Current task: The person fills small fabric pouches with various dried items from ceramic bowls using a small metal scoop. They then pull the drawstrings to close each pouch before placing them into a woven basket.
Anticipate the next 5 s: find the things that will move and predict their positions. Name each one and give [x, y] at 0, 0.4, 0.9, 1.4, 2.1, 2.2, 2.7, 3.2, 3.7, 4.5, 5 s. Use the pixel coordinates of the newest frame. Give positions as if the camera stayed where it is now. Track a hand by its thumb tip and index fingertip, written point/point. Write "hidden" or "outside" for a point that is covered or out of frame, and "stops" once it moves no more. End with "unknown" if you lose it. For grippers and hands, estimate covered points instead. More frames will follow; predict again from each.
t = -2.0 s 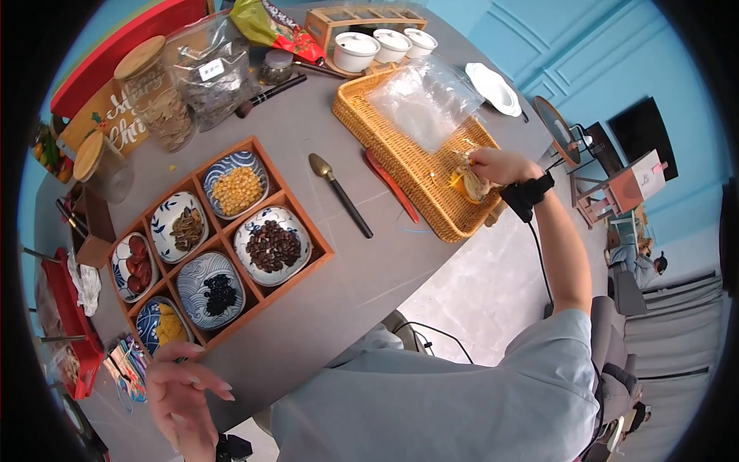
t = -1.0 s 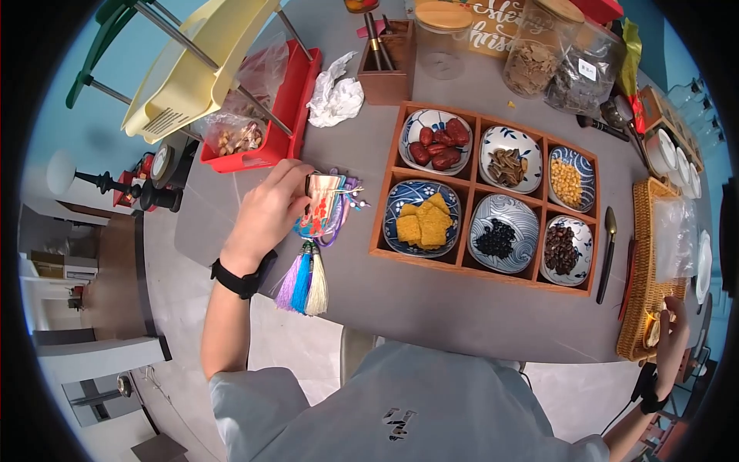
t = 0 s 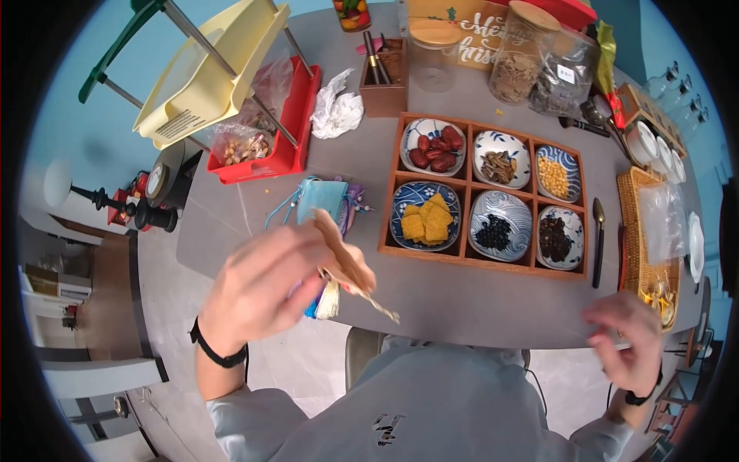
cream drawstring pouch with tassel: [343, 256] [440, 356] [439, 335] [546, 363] [569, 353] [569, 356] [440, 335] [359, 314] [361, 302] stops
metal scoop with black handle: [598, 241] [598, 241] [598, 241] [598, 241] [598, 241] [601, 236] [584, 193] [456, 170] [454, 165] [458, 178] [462, 175]
left hand: [314, 272]/[323, 256] [397, 358]/[403, 358] [442, 393]/[464, 272] [532, 380]/[590, 309] [531, 391]/[576, 323] [528, 393]/[577, 326] [439, 380]/[449, 298] [391, 372]/[359, 277] [393, 363]/[362, 268] stops
right hand: [591, 334]/[591, 316] [475, 362]/[458, 351] [479, 366]/[466, 350] [655, 345]/[673, 302] [597, 256]/[612, 252] [598, 258]/[610, 257] [609, 220]/[610, 202] [498, 169]/[482, 154] [486, 151]/[471, 139] [488, 184]/[473, 166] [483, 174]/[485, 165]

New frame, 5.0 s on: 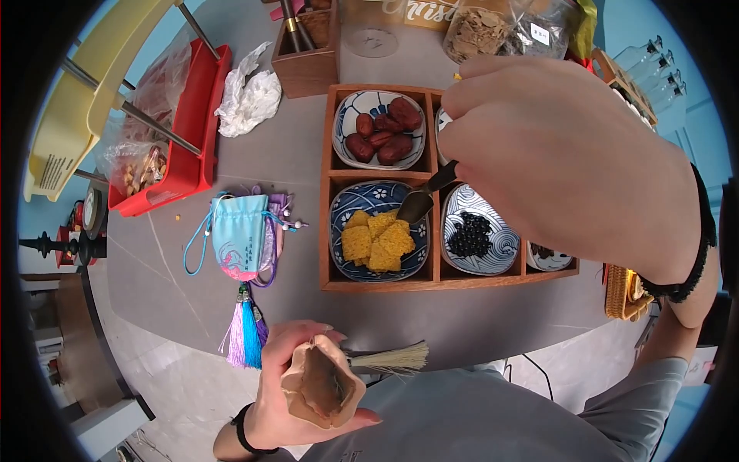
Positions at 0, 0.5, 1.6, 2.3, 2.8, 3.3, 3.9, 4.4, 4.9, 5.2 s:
cream drawstring pouch with tassel: [321, 382] [320, 384] [322, 385] [314, 382] [311, 383] [317, 384] [329, 378] [321, 370] [290, 307] [296, 296]
metal scoop with black handle: [439, 179] [435, 180] [384, 169] [380, 171] [414, 176] [425, 185] [435, 178] [417, 194] [418, 208] [420, 211]
left hand: [373, 423]/[309, 327] [372, 424]/[309, 329] [375, 426]/[311, 330] [373, 416]/[324, 344] [365, 428]/[284, 324] [377, 432]/[308, 330] [376, 419]/[320, 326] [371, 414]/[303, 317] [333, 350]/[267, 263] [328, 330]/[272, 249]
right hand: [479, 180]/[482, 165] [481, 158]/[472, 144] [428, 149]/[409, 131] [380, 119]/[372, 110] [438, 112]/[431, 107] [448, 153]/[451, 144] [468, 154]/[468, 146] [448, 179]/[441, 169] [453, 197]/[448, 187] [455, 197]/[447, 190]

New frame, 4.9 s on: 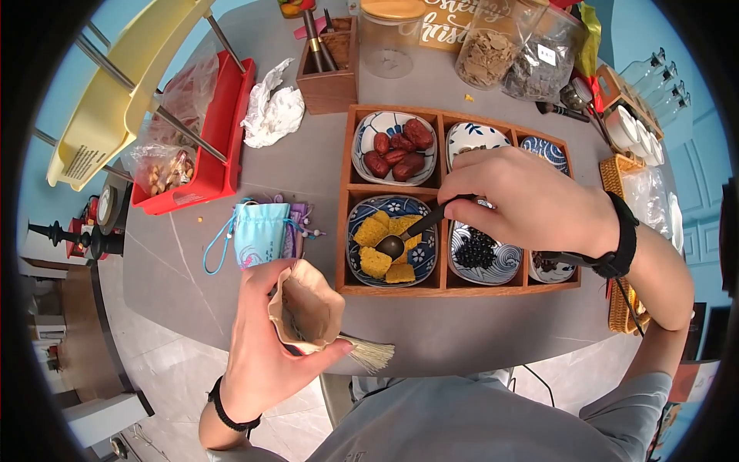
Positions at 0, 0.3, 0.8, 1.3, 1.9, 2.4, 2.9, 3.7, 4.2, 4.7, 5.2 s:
cream drawstring pouch with tassel: [307, 306] [313, 296] [321, 290] [323, 304] [325, 310] [326, 314] [327, 316] [329, 321] [326, 318] [310, 292] [318, 300]
metal scoop with black handle: [427, 221] [429, 223] [361, 256] [451, 222] [445, 230] [431, 226] [427, 236] [442, 233] [434, 235] [430, 225] [358, 294]
yellow square cracker: [374, 262] [374, 262] [317, 305] [313, 318] [315, 323] [317, 328] [316, 330] [317, 334] [314, 332] [299, 308] hidden
yellow square cracker: hidden hidden hidden hidden hidden hidden [370, 228] [375, 259] [367, 251] [360, 245] [338, 281]
left hand: [343, 348]/[289, 264] [340, 330]/[294, 251] [351, 329]/[302, 247] [347, 342]/[302, 262] unknown
right hand: [458, 211]/[455, 202] [460, 211]/[454, 204] [429, 256]/[412, 231] [507, 221]/[493, 203] [489, 224]/[478, 208] [473, 219]/[463, 206] [487, 248]/[463, 220] [477, 226]/[468, 215] [468, 234]/[463, 222] [470, 221]/[459, 208] [455, 321]/[406, 290]

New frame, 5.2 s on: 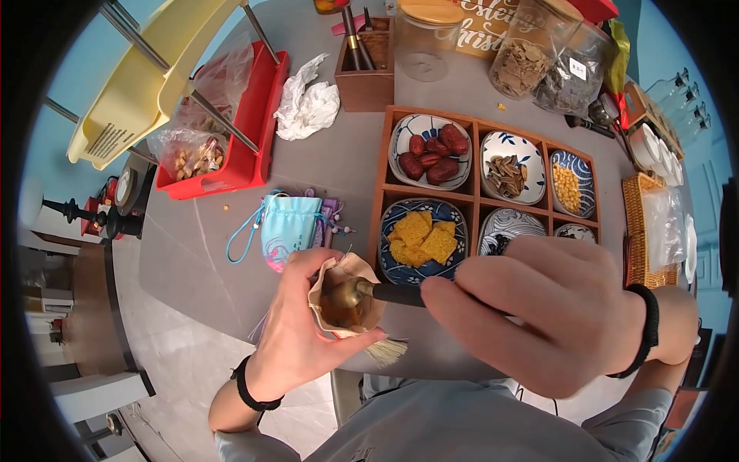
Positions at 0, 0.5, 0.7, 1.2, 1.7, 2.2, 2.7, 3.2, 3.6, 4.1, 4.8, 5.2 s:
metal scoop with black handle: [397, 293] [488, 200] [486, 207] [483, 215] [469, 225] [463, 230] [462, 238] [468, 234] [414, 290] [481, 202] [473, 198] [472, 198]
yellow square cracker: [368, 280] [346, 310] [343, 312] [344, 312] [342, 312] [340, 310] [341, 310] [344, 307] hidden hidden hidden hidden
yellow square cracker: hidden [410, 229] [410, 229] [406, 231] [402, 240] [397, 247] [405, 261] [403, 260] [346, 325] [341, 326] [336, 325] [335, 324]
yellow square cracker: hidden hidden hidden hidden hidden hidden hidden hidden [438, 246] [438, 246] [432, 263] [423, 269]
left hand: [375, 336]/[330, 254] [372, 342]/[327, 260] [370, 344]/[324, 261] [370, 343]/[326, 262] [368, 344]/[324, 263] [368, 343]/[323, 261] [369, 342]/[322, 260] [369, 337]/[327, 258] [378, 349]/[336, 267] [375, 349]/[339, 270] [369, 347]/[334, 266] [368, 348]/[331, 266]
right hand: [486, 325]/[447, 293] [533, 215]/[529, 192] [525, 216]/[528, 196] [522, 213]/[526, 204] [505, 217]/[505, 211] [496, 224]/[491, 219] [493, 233]/[484, 225] [505, 222]/[496, 219] [484, 298]/[472, 265] [528, 219]/[514, 195] [503, 180]/[488, 167] [499, 175]/[494, 167]

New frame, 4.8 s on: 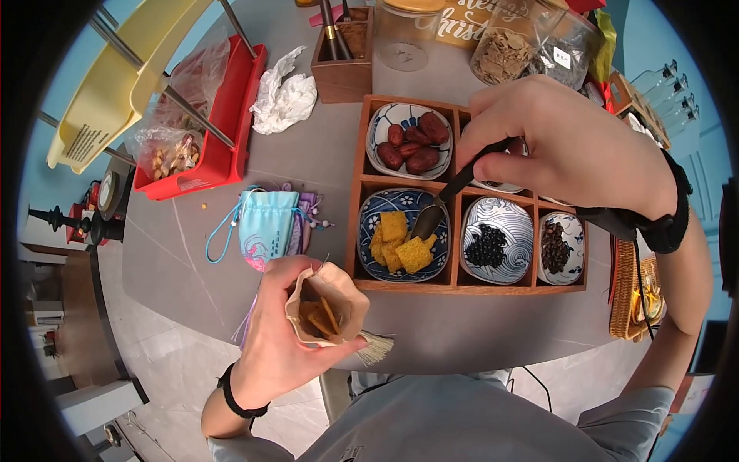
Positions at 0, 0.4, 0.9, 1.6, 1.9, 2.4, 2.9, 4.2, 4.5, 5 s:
metal scoop with black handle: [455, 186] [454, 186] [457, 174] [456, 186] [446, 197] [439, 202] [446, 207] [439, 242] [443, 241] [451, 226]
yellow square cracker: [413, 255] [404, 262] [412, 254] [401, 260] [401, 260] [393, 261] [393, 271] [375, 256] [378, 259] [384, 251]
right hand: [486, 166]/[470, 154] [481, 161]/[476, 154] [482, 152]/[476, 144] [481, 165]/[475, 160] [474, 178]/[465, 172] [467, 182]/[457, 169] [472, 192]/[462, 181] [476, 259]/[474, 241] [476, 255]/[474, 236] [486, 227]/[478, 212]

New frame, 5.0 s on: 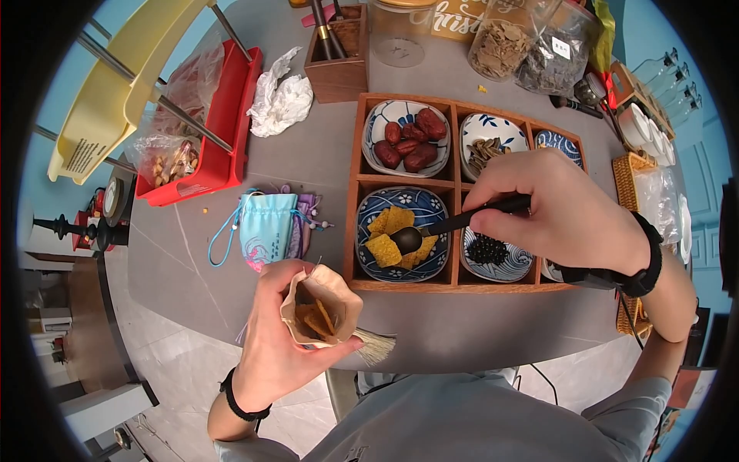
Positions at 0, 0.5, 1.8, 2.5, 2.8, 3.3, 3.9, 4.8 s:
cream drawstring pouch with tassel: [321, 306] [319, 304] [317, 356] [351, 394] [373, 398] [443, 390] [492, 355] [488, 367]
metal scoop with black handle: [448, 225] [446, 224] [539, 291] [626, 240] [614, 242] [611, 250] stops
yellow square cracker: [383, 251] [379, 247] [338, 347] [346, 384] [365, 390] [434, 378] [478, 335] [474, 351]
left hand: [355, 346]/[302, 267] [348, 343]/[300, 263] [375, 385]/[300, 299] [400, 417]/[351, 352] [416, 426]/[374, 355] [471, 414]/[443, 354] [463, 368]/[480, 335] [430, 370]/[439, 356]
right hand: [485, 225]/[477, 210] [477, 220]/[469, 209] [614, 317]/[628, 274] [624, 275]/[623, 265] [602, 278]/[605, 260] [520, 405]/[546, 372] [493, 356]/[511, 329] [520, 369]/[531, 353]

